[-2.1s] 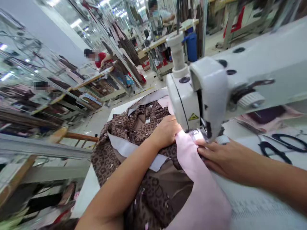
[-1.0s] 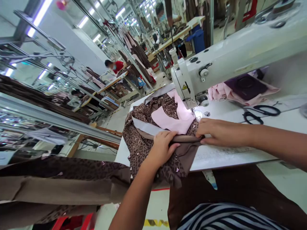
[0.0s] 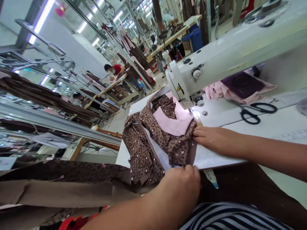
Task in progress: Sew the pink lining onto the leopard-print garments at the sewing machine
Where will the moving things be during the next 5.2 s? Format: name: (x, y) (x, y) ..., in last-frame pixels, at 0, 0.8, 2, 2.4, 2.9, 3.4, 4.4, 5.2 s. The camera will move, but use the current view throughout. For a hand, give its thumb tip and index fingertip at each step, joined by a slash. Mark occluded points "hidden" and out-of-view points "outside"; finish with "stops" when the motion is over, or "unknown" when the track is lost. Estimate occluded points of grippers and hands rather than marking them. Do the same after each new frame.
leopard-print garment: (156, 137) (158, 138) (158, 130) (157, 130) (156, 133) (158, 134) (163, 137) (158, 127)
pink lining piece: (178, 121) (178, 121) (178, 121) (178, 121) (178, 121) (178, 121) (176, 117) (194, 129)
left hand: (192, 180)/(193, 177) (198, 147)/(196, 140) (190, 147)/(188, 147) (188, 138)/(191, 137) (188, 139)/(188, 132) (197, 143)/(198, 140) (163, 112)/(165, 114) (199, 145)/(205, 145)
right hand: (196, 139)/(194, 143) (208, 153)/(207, 149) (210, 166)/(211, 150) (197, 154)/(200, 153) (202, 165)/(207, 172) (206, 155)/(206, 165) (204, 164)/(204, 149) (203, 155)/(205, 146)

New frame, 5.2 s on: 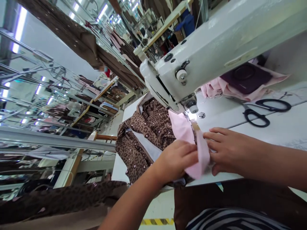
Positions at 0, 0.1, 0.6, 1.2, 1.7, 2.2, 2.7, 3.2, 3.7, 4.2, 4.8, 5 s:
pink lining piece: (189, 141) (200, 168) (198, 155) (195, 152) (198, 152) (200, 151) (200, 152) (199, 151) (199, 152) (196, 150) stops
left hand: (197, 160)/(204, 158) (199, 175)/(210, 172) (193, 148)/(198, 141) (186, 143)/(190, 144) (191, 142)/(194, 140) (196, 147)/(199, 142) (195, 144)/(195, 141) (196, 145)/(198, 141) (195, 148)/(200, 145) (192, 146)/(194, 138) (188, 129)/(191, 128) (188, 126)/(187, 128)

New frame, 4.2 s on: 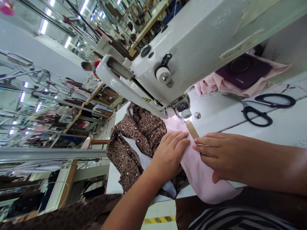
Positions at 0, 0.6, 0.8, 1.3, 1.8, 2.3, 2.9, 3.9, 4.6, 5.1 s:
leopard-print garment: (140, 144) (141, 144) (141, 143) (141, 144) (141, 140) (141, 140) (140, 140) stops
pink lining piece: (193, 160) (193, 158) (192, 157) (192, 157) (188, 156) (194, 158) (193, 157) (192, 155) (193, 155) (191, 152)
left hand: (189, 152)/(191, 143) (183, 134)/(186, 131) (183, 131)/(182, 132) (182, 132)/(184, 130) (181, 131)/(185, 127) (179, 138)/(190, 135) (181, 135)/(188, 133) (182, 143)/(190, 139) (182, 144)/(189, 140) (178, 136)/(186, 133)
right hand: (203, 180)/(200, 160) (203, 182)/(201, 163) (202, 180)/(202, 163) (204, 183)/(204, 166) (200, 179)/(200, 163) (200, 178)/(196, 158) (197, 168)/(197, 152) (197, 170)/(195, 153) (196, 172)/(195, 151) (194, 165)/(191, 144)

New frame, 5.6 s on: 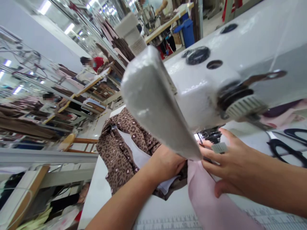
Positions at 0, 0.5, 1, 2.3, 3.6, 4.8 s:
leopard-print garment: (137, 152) (137, 148) (135, 147) (131, 157) (146, 209) hidden
pink lining piece: (202, 184) (203, 184) (207, 184) (185, 170) (191, 171) (191, 171)
left hand: (186, 156)/(193, 154) (187, 155)/(191, 156) (184, 149)/(188, 150) (157, 195)/(161, 190) outside unknown
right hand: (201, 193)/(199, 165) (202, 192)/(199, 164) (200, 177)/(203, 161) (210, 185)/(184, 185) outside/(214, 227) unknown

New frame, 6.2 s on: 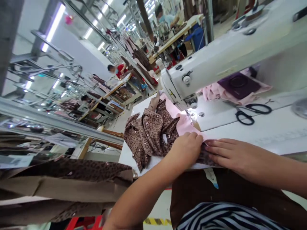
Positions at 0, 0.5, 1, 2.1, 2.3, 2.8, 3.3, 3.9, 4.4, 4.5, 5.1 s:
leopard-print garment: (154, 133) (160, 132) (162, 130) (161, 133) (160, 133) (160, 133) (161, 131) (158, 127) stops
pink lining piece: (184, 125) (188, 128) (189, 127) (189, 130) (189, 131) (189, 132) (188, 129) (189, 134) stops
left hand: (199, 147)/(201, 145) (192, 150)/(196, 142) (190, 146)/(198, 144) (207, 158)/(204, 160) (206, 158)/(203, 160) (204, 159)/(203, 163) (200, 160)/(205, 158) (178, 128)/(188, 124) (181, 124)/(183, 122) (185, 126)/(186, 125) (183, 121)/(185, 121)
right hand: (223, 159)/(204, 159) (220, 164)/(209, 167) (223, 169)/(211, 167) (218, 161)/(210, 163) (219, 158)/(213, 164) (219, 153)/(210, 159) (207, 159)/(202, 162) (208, 156)/(201, 163) (208, 157)/(201, 163) (208, 157)/(202, 163) (207, 159)/(202, 164)

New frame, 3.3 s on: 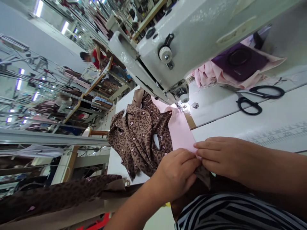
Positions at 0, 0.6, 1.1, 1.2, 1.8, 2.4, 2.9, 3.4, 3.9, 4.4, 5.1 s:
leopard-print garment: (145, 137) (142, 132) (141, 133) (140, 134) (141, 134) (142, 135) (142, 135) (141, 135) (143, 134) (143, 135) (142, 129)
pink lining piece: (180, 130) (181, 135) (181, 135) (181, 135) (181, 136) (186, 137) (183, 134) (180, 132) (180, 134) (183, 134) (179, 128)
left hand: (197, 169)/(203, 166) (167, 127)/(180, 121) (170, 123)/(173, 121) (176, 125)/(177, 124) (173, 117)/(175, 116) (178, 121)/(179, 116) (175, 118)/(177, 113) (175, 125)/(173, 114) (174, 121)/(176, 120) (178, 120)/(179, 118) (171, 116)/(175, 111)
right hand: (206, 167)/(200, 170) (207, 162)/(199, 170) (207, 163)/(199, 171) (207, 163)/(200, 172) (206, 166)/(200, 171) (211, 167)/(200, 170) (204, 160)/(197, 164) (204, 157)/(197, 163) (199, 160)/(194, 164) (202, 161)/(197, 166) (195, 145)/(189, 150)

